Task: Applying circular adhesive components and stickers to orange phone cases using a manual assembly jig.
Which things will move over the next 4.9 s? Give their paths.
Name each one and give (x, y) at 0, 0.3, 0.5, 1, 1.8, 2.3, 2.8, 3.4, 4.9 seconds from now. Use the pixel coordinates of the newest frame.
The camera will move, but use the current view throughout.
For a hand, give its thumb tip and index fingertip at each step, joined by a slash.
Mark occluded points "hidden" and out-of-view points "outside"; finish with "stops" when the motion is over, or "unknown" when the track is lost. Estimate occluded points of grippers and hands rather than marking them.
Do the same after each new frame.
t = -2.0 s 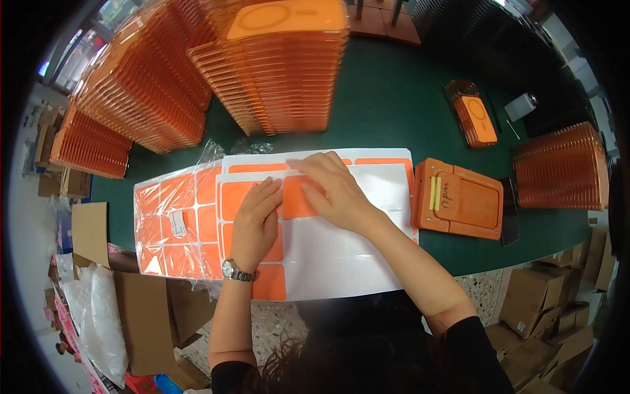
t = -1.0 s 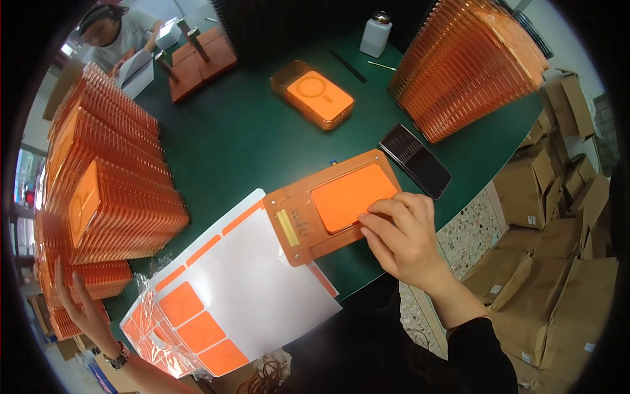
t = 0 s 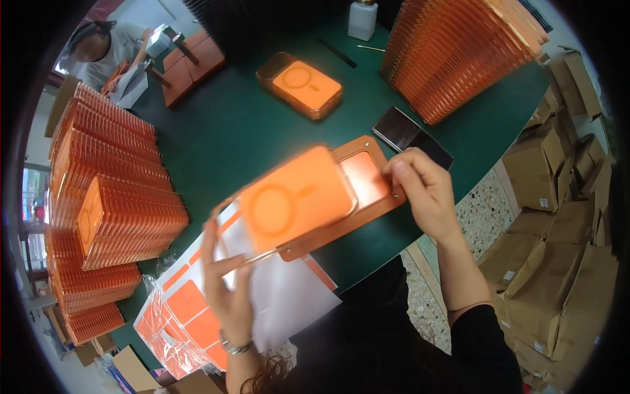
clear orange phone case: (285, 205) (328, 194) (329, 194) (329, 193) (339, 144) (362, 103) (309, 52) (296, 85) (301, 80)
white sticker backing sheet: (258, 294) (258, 294) (258, 294) (258, 294) (258, 294) (258, 294) (258, 294) (258, 294) (206, 330)
left hand: (248, 261)/(243, 260) (301, 245)/(294, 232) (295, 246)/(268, 212) (293, 241)/(238, 198) (293, 271)/(171, 165) (236, 295)/(213, 268) (251, 295)/(224, 270) (245, 292)/(222, 270) (193, 289)/(193, 278)
right hand: (392, 169)/(387, 176) (396, 160)/(392, 151) (372, 156)/(372, 156) (375, 199)/(371, 143) (390, 193)/(357, 117) (458, 135)/(314, 138) (320, 89)/(322, 53) (302, 102)/(320, 65) (227, 346)/(224, 344)

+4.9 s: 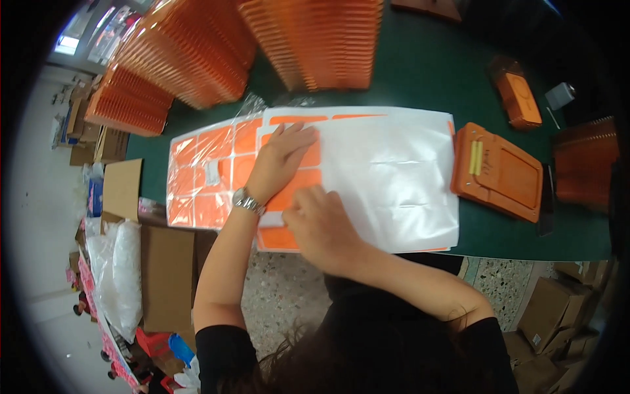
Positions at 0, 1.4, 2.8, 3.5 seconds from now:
orange adhesive sticker: (282, 234) (532, 172) hidden hidden
left hand: (304, 147)/(313, 138) (156, 47)/(167, 32) (465, 173)/(443, 127) (464, 196)/(473, 125)
right hand: (295, 227)/(294, 223) (513, 196)/(519, 203) (534, 167)/(526, 181) (520, 216)/(533, 169)

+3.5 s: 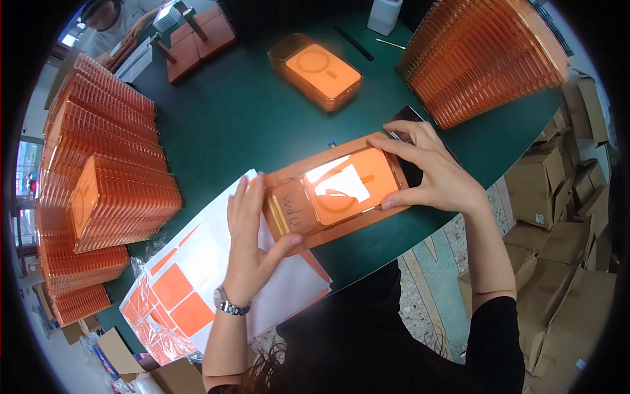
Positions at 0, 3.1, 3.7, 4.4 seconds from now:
clear orange phone case: (335, 189) (314, 55) (319, 63) (319, 63)
right hand: (388, 211)/(378, 143) (319, 81)/(355, 60) (253, 159)/(263, 126) (194, 304)/(190, 300)

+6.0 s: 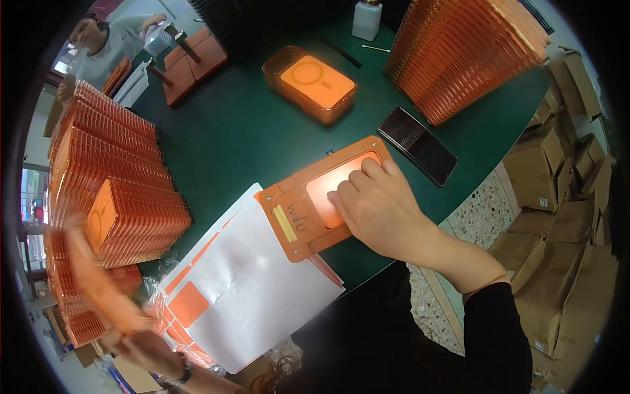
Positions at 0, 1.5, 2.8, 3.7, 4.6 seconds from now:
clear orange phone case: (103, 283) (336, 193) (335, 196) (337, 179) (303, 85)
left hand: (123, 337)/(119, 326) (306, 244)/(274, 208) (301, 242)/(245, 199) (319, 236)/(265, 174) (272, 317)/(257, 302)
right hand: (340, 203)/(350, 203) (385, 168)/(382, 145) (385, 207)/(372, 142) (374, 206)/(343, 144) (223, 208)/(208, 184)

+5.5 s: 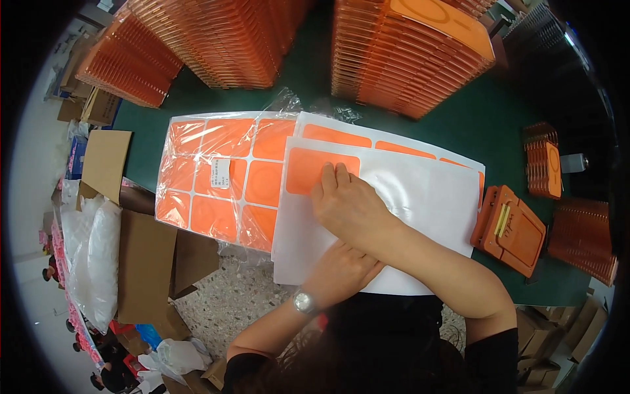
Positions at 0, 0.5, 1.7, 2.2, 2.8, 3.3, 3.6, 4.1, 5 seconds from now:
orange adhesive sticker: (317, 172) (317, 172) (317, 172) (317, 172) (328, 202) (339, 184) (517, 217) (530, 243) (524, 240)
white sticker backing sheet: (379, 217) (380, 217) (379, 239) (379, 239) (376, 245) (371, 240) stops
left hand: (382, 260)/(379, 249) (377, 258)/(383, 233) (292, 228)/(272, 204) (297, 219)/(272, 195) (299, 224)/(276, 193) (310, 226)/(268, 190) (299, 199)/(267, 148) (274, 2)/outside (452, 193)/(453, 189)
right hand: (334, 197)/(333, 185) (326, 199)/(326, 192) (344, 231)/(349, 181) (338, 236)/(349, 188) (345, 228)/(347, 207) (367, 179)/(365, 179) (546, 200)/(546, 190) (545, 235)/(541, 235) (530, 236)/(534, 229)

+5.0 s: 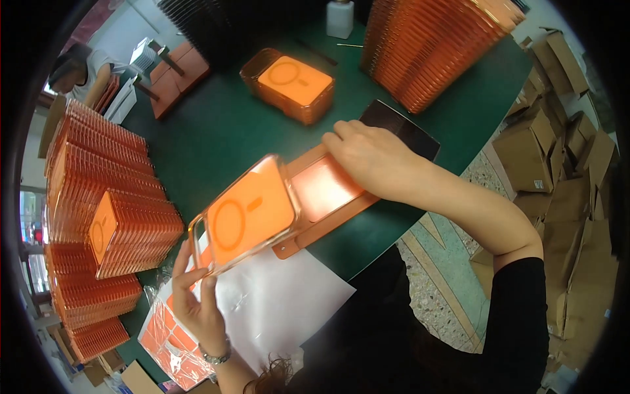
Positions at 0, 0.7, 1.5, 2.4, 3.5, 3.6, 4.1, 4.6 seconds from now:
clear orange phone case: (242, 217) (316, 181) (318, 187) (283, 64) hidden hidden hidden hidden
white sticker backing sheet: (271, 295) (271, 295) (271, 295) (263, 288) (280, 339) (283, 322) hidden hidden
left hand: (208, 274)/(205, 272) (285, 234)/(277, 234) (291, 243)/(238, 199) (305, 327)/(275, 284) (295, 365)/(291, 359) (275, 346)/(270, 341) (260, 328)/(258, 323) (324, 319)/(326, 309)
right hand: (348, 156)/(342, 147) (359, 134)/(357, 136) (369, 194)/(345, 138) (287, 85)/(308, 46) (309, 315)/(282, 308) (311, 314)/(287, 304) (311, 316)/(281, 301) (324, 315)/(312, 306)

